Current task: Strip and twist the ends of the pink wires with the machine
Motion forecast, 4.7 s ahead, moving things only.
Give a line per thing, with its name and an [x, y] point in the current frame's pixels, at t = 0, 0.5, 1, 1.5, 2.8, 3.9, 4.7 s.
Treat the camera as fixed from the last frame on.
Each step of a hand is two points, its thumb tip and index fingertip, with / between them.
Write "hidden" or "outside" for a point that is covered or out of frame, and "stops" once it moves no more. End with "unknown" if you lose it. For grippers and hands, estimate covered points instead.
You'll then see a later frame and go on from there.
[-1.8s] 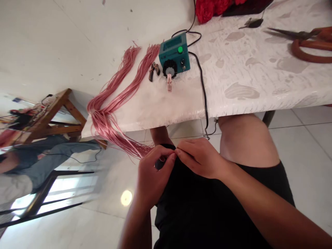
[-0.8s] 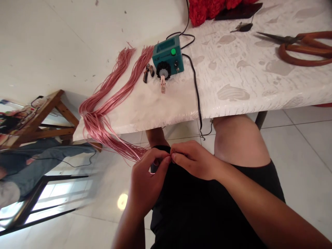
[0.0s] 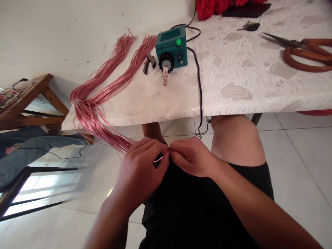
single pink wire: [159, 158] [163, 157] [164, 156] [165, 154] [159, 158] [157, 157] [157, 160]
left hand: [166, 152]/[170, 155] [165, 153]/[167, 160] [166, 153]/[170, 157] [165, 158]/[168, 163] [162, 153]/[161, 163] [160, 155]/[161, 162] [154, 150]/[152, 155]
right hand: [171, 153]/[182, 160] [171, 155]/[181, 161] [173, 156]/[180, 162] [174, 157]/[179, 164] [169, 154]/[172, 160] [170, 155]/[174, 162] [172, 154]/[176, 162]

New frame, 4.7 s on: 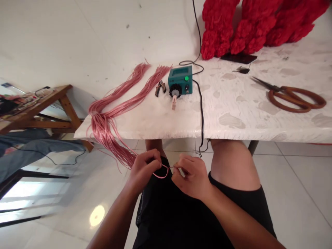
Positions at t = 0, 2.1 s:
single pink wire: [163, 174] [138, 184]
left hand: [161, 165]/[159, 169] [116, 163]/[128, 165]
right hand: [177, 170]/[180, 178] [174, 161]/[180, 172]

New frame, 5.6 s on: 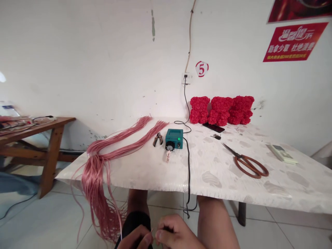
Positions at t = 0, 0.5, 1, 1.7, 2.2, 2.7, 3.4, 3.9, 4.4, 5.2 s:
single pink wire: [122, 230] [120, 237] [117, 244] [126, 233] [159, 229] [160, 240] [161, 238] [161, 245] stops
right hand: [154, 234]/[157, 243] [156, 239]/outside [152, 247]/outside [162, 227]/[169, 243] [167, 218]/[169, 237] [163, 230]/[166, 244] [162, 234]/outside [163, 234]/outside [162, 236]/outside [162, 236]/outside

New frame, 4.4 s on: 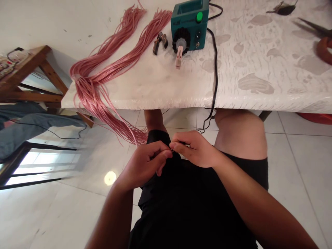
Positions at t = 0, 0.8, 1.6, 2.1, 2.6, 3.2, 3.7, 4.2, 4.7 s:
single pink wire: [170, 150] [171, 151] [172, 150] [169, 148] [173, 149] [168, 145] [162, 140] [162, 143] [166, 146]
left hand: [169, 151]/[168, 161] [169, 153]/[169, 163] [168, 150]/[169, 159] [171, 152]/[170, 160] [168, 150]/[172, 155] [163, 146]/[169, 150] [156, 143]/[162, 148] [156, 145]/[162, 150] [160, 146]/[165, 153]
right hand: [170, 145]/[178, 154] [169, 145]/[178, 154] [170, 143]/[180, 152] [169, 143]/[181, 153] [170, 139]/[181, 150] [186, 119]/[185, 132] [194, 114]/[170, 134] [189, 120]/[197, 141] [173, 148]/[167, 143]

